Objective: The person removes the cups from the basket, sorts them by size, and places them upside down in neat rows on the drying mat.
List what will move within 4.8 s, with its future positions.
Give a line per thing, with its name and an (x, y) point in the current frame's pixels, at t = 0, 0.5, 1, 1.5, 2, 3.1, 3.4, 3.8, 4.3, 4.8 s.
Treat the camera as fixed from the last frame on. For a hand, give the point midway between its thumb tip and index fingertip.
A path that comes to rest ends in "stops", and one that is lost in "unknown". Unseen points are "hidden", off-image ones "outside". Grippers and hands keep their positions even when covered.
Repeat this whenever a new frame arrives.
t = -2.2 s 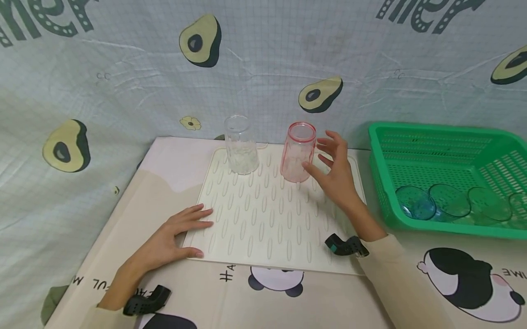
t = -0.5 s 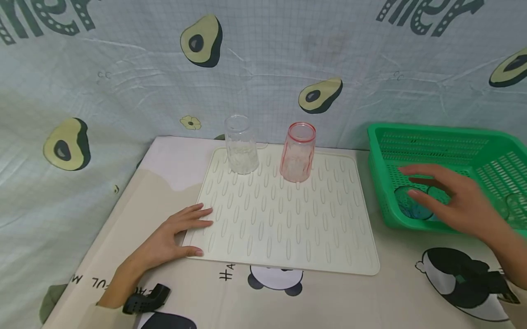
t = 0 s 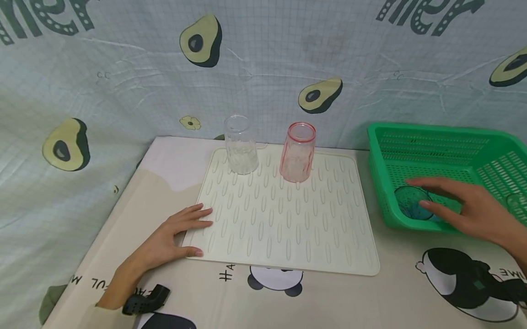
short blue glass: (411, 203) (410, 200) (409, 196) (410, 195) (410, 193) (414, 163) (397, 160) (365, 165) (332, 173) (312, 180)
right hand: (412, 194) (405, 196) (398, 198) (396, 197) (397, 196) (424, 160) (409, 160) (378, 165) (345, 173) (324, 181)

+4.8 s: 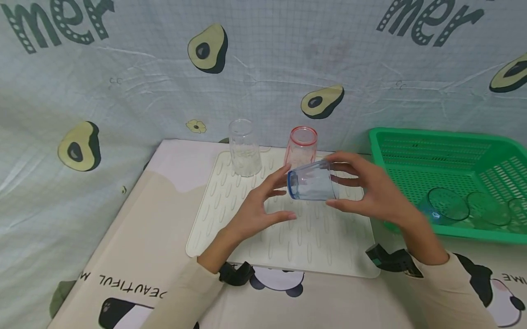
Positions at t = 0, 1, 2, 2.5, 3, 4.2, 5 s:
short blue glass: (312, 182) (305, 187) (301, 190) (295, 191) (288, 193) (247, 197) (224, 194)
left hand: (290, 190) (285, 186) (289, 183) (262, 184) (224, 191) (196, 223) (197, 232)
right hand: (324, 183) (311, 190) (296, 193) (294, 195) (287, 196) (245, 199) (221, 195)

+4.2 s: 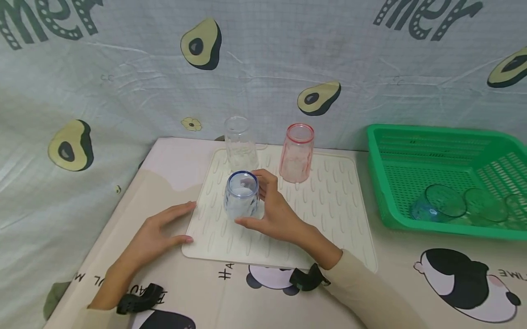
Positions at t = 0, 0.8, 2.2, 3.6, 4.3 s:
short blue glass: (242, 196) (219, 193) (212, 197) stops
left hand: (191, 222) (193, 231) stops
right hand: (241, 198) (217, 194) (210, 198) (226, 187) (285, 176)

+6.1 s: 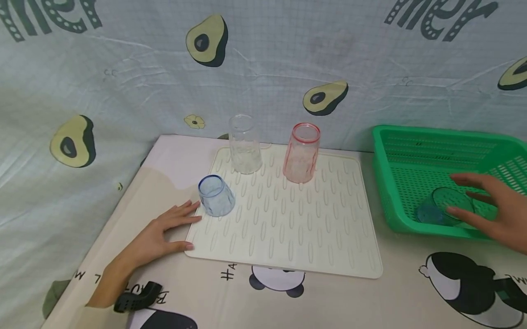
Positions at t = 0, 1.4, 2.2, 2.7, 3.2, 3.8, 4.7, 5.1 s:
short blue glass: (445, 207) (444, 206) (440, 184) (426, 174) (394, 177) (346, 188) (310, 200) (313, 200)
right hand: (445, 190) (432, 204) (441, 180) (439, 174) (408, 181) (359, 191) (322, 203) (316, 202)

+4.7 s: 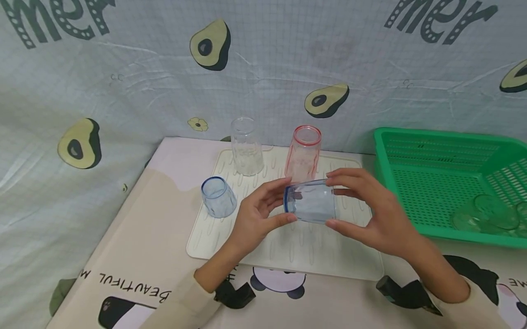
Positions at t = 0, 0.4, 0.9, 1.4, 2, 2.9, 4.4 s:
short blue glass: (310, 201) (313, 201) (310, 200) (309, 202) (306, 190) (283, 187) (257, 200)
left hand: (288, 197) (288, 195) (296, 192) (299, 192) (260, 221) (194, 237) (198, 241)
right hand: (322, 204) (316, 204) (307, 208) (306, 209) (306, 196) (284, 192) (256, 202)

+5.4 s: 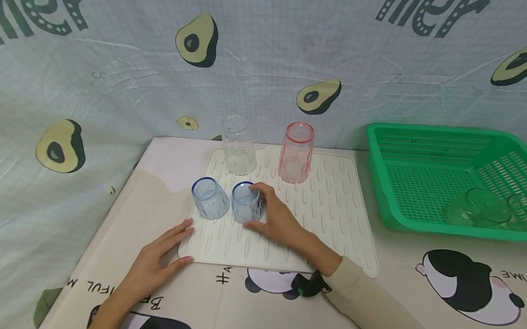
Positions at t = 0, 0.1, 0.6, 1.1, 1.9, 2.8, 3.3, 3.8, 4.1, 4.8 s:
right hand: (245, 206) (245, 207) (245, 206) (250, 201) (316, 185) (413, 180) (458, 187) (489, 186) (488, 186) (468, 191)

